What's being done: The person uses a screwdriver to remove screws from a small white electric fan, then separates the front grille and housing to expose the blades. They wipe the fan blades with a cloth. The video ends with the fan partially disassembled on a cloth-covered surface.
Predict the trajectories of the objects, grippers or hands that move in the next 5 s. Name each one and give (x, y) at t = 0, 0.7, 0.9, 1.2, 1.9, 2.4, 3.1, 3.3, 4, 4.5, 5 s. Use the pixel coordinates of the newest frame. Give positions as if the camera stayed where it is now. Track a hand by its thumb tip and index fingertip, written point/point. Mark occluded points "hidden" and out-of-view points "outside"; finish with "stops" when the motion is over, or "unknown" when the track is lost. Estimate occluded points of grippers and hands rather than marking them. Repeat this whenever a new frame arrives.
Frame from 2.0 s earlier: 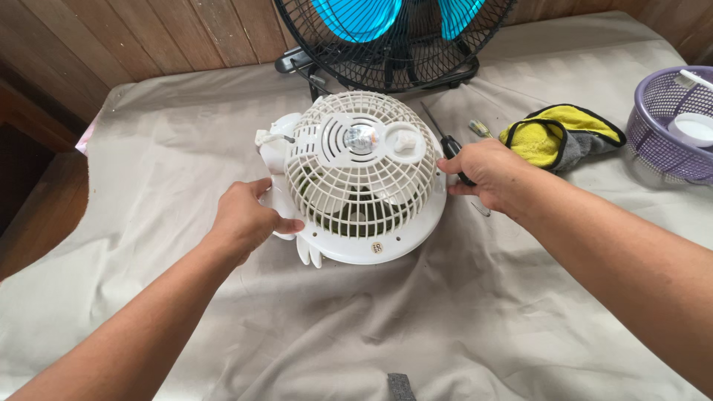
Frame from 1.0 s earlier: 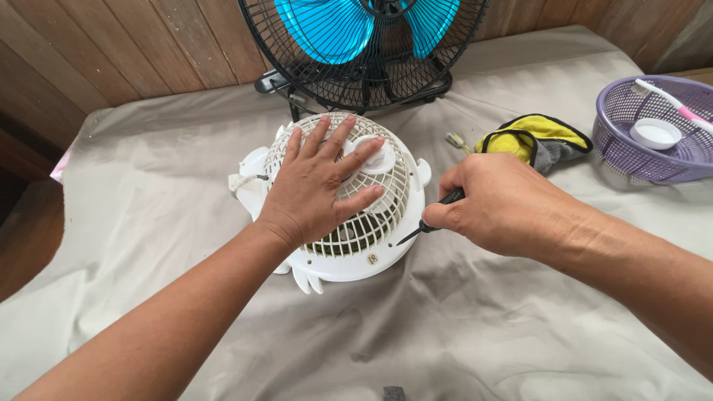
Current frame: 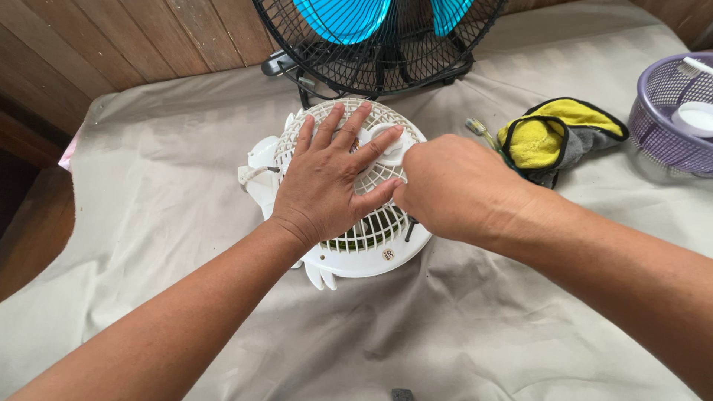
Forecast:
left hand: (402, 185)/(399, 130) (402, 188)/(398, 131) (400, 191)/(398, 131) (397, 205)/(400, 141) (420, 232)/(411, 178) (424, 237)/(423, 204) (417, 242)/(421, 201) (414, 234)/(421, 210) (412, 248)/(418, 208) (408, 240)/(417, 213) (409, 237)/(417, 205)
right hand: (407, 194)/(430, 193) (406, 203)/(428, 192) (411, 217)/(415, 200) (423, 224)/(401, 200) (388, 192)/(425, 168) (396, 202)/(437, 185) (409, 204)/(441, 187) (422, 217)/(405, 219) (410, 218)/(381, 197) (407, 198)/(416, 176) (427, 209)/(409, 192)

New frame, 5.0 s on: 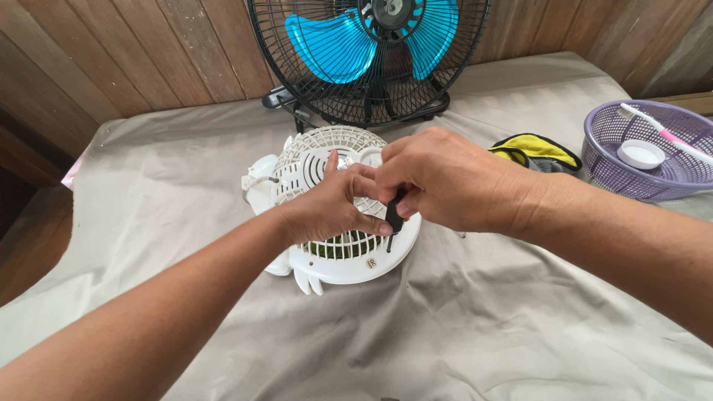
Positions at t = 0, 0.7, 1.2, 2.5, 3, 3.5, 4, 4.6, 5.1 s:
small white electric fan: (336, 205) (336, 205) (336, 205) (336, 205) (336, 205) (336, 205) (336, 205) (338, 206) (350, 198)
black-handled screwdriver: (394, 215) (385, 222) (390, 221) (384, 219) (390, 219) (386, 216) (386, 214) (404, 230) (494, 194)
left hand: (391, 242)/(399, 215) (394, 253)/(402, 192) (386, 244)/(394, 219) (384, 250)/(395, 222) (387, 251)/(398, 219) (391, 250)/(401, 203) (390, 250)/(391, 213) (389, 251)/(406, 191) (390, 239)/(352, 133)
right hand: (404, 214)/(390, 199) (391, 219)/(367, 221) (389, 219)/(396, 196) (394, 219)/(379, 204) (390, 217)/(401, 197) (376, 211)/(394, 186) (384, 214)/(403, 190) (397, 242)/(393, 228) (481, 199)/(489, 183)

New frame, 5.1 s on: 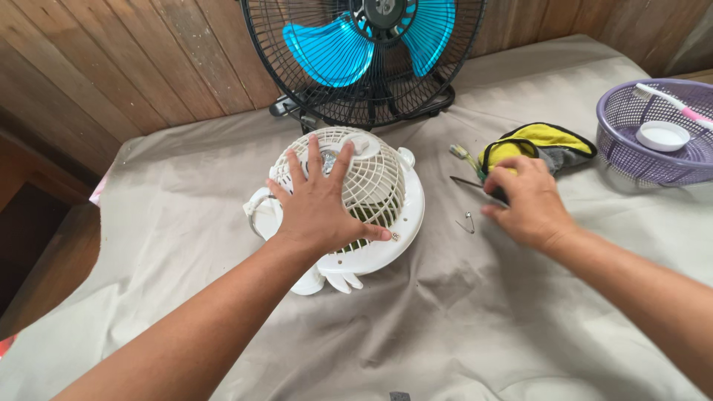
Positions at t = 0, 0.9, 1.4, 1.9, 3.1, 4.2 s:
small white electric fan: (343, 205) (320, 176) (275, 216) (269, 191) (296, 165) (314, 180)
black-handled screwdriver: (495, 193) (495, 202) stops
left hand: (389, 243)/(347, 141) (268, 137)/(284, 120) (233, 224)/(256, 218) (198, 208)/(216, 206) (157, 112)/(178, 122) (212, 139)/(252, 184)
right hand: (482, 199)/(489, 182) (357, 111)/(360, 136) (336, 210)/(358, 167) (347, 201)/(348, 205) (379, 187)/(381, 173) (387, 222)/(380, 228)

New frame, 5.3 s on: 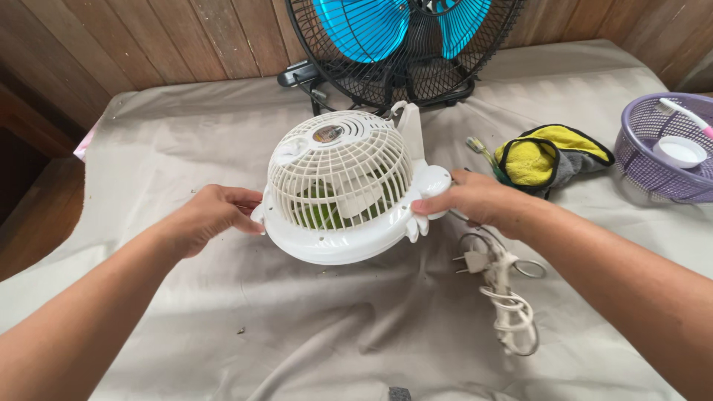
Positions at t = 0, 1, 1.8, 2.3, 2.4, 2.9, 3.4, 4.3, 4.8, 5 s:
small white electric fan: (348, 187) (361, 189) (372, 182) (369, 184) (370, 183) (372, 181) (371, 179) (375, 180) (366, 184) (365, 186)
black-handled screwdriver: (497, 197) (497, 197) (497, 197) (497, 197) (497, 197) (497, 197) (497, 197) (497, 197) (512, 201) (525, 190)
left hand: (260, 227)/(268, 204) (295, 236)/(273, 218) (422, 209)/(419, 131) (415, 220)/(389, 122) (411, 220)/(389, 124) (411, 211)/(391, 126) (411, 210)/(391, 125) (402, 228)/(392, 130) (411, 221)/(382, 142) (403, 219)/(369, 144)
right hand: (418, 207)/(436, 186) (431, 242)/(452, 229) (446, 220)/(461, 212) (448, 228)/(467, 218) (448, 227)/(468, 218) (448, 225)/(466, 215) (449, 222)/(464, 212) (454, 228)/(469, 216) (512, 217)/(529, 190) (521, 197)/(537, 186)

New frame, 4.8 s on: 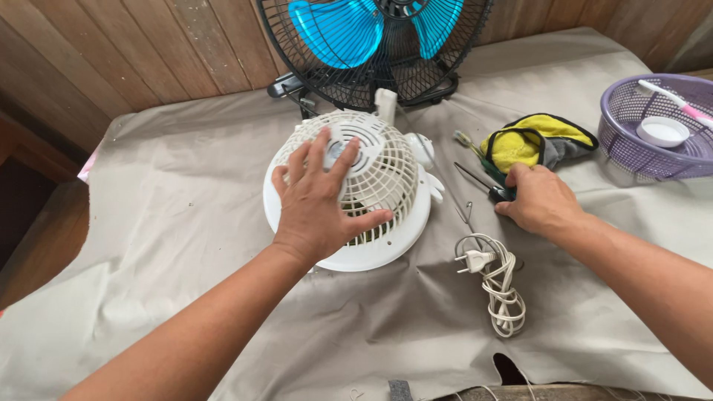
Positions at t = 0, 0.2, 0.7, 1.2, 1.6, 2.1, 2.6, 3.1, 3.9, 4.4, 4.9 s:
black-handled screwdriver: (498, 193) (509, 180) (437, 208) (422, 198) (418, 180) (415, 188) (401, 191) (396, 197) (385, 199) (383, 199) (387, 207)
left hand: (392, 221)/(358, 145) (385, 219)/(346, 147) (385, 217)/(346, 152) (387, 217)/(348, 150) (389, 217)/(348, 150) (389, 217)/(349, 150) (389, 217)/(350, 150) (383, 221)/(353, 148) (396, 208)/(400, 167) (395, 225)/(394, 210) (394, 232)/(399, 212)
right hand: (498, 208)/(513, 180) (504, 189)/(519, 176) (431, 203)/(440, 199) (421, 197)/(431, 187) (402, 162)/(429, 175) (398, 171)/(420, 180) (381, 191)/(416, 185) (388, 201)/(402, 178) (370, 193)/(397, 172) (384, 206)/(370, 182) (382, 200)/(385, 187)

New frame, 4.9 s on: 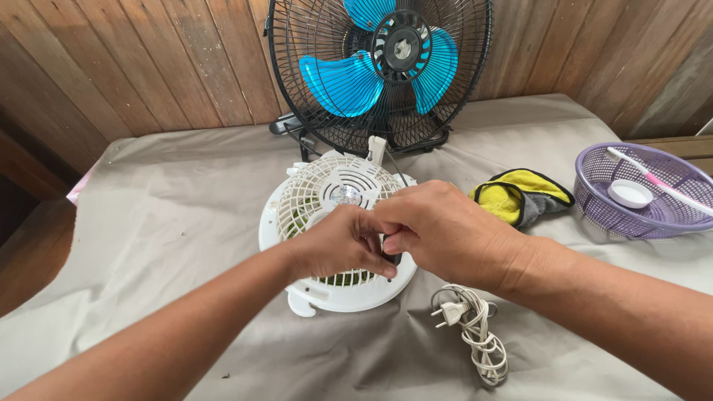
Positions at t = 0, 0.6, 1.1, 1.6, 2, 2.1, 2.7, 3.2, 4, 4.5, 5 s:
black-handled screwdriver: (392, 252) (408, 245) (401, 250) (397, 242) (397, 246) (396, 243) (393, 243) (393, 250) (390, 245) stops
left hand: (395, 274)/(401, 255) (399, 258)/(407, 239) (397, 272)/(401, 251) (397, 266)/(402, 245) (392, 271)/(405, 250) (393, 270)/(404, 249) (394, 264)/(403, 244) (395, 271)/(402, 254) (384, 264)/(393, 248) (388, 262)/(402, 245) (386, 257)/(400, 240)
right hand: (388, 245)/(391, 232) (423, 234)/(412, 232) (397, 237)/(424, 222) (398, 234)/(429, 217) (396, 239)/(390, 224) (406, 233)/(421, 222) (396, 233)/(404, 217) (385, 241)/(407, 224) (402, 236)/(383, 230) (400, 232)/(380, 218) (401, 215)/(377, 212)

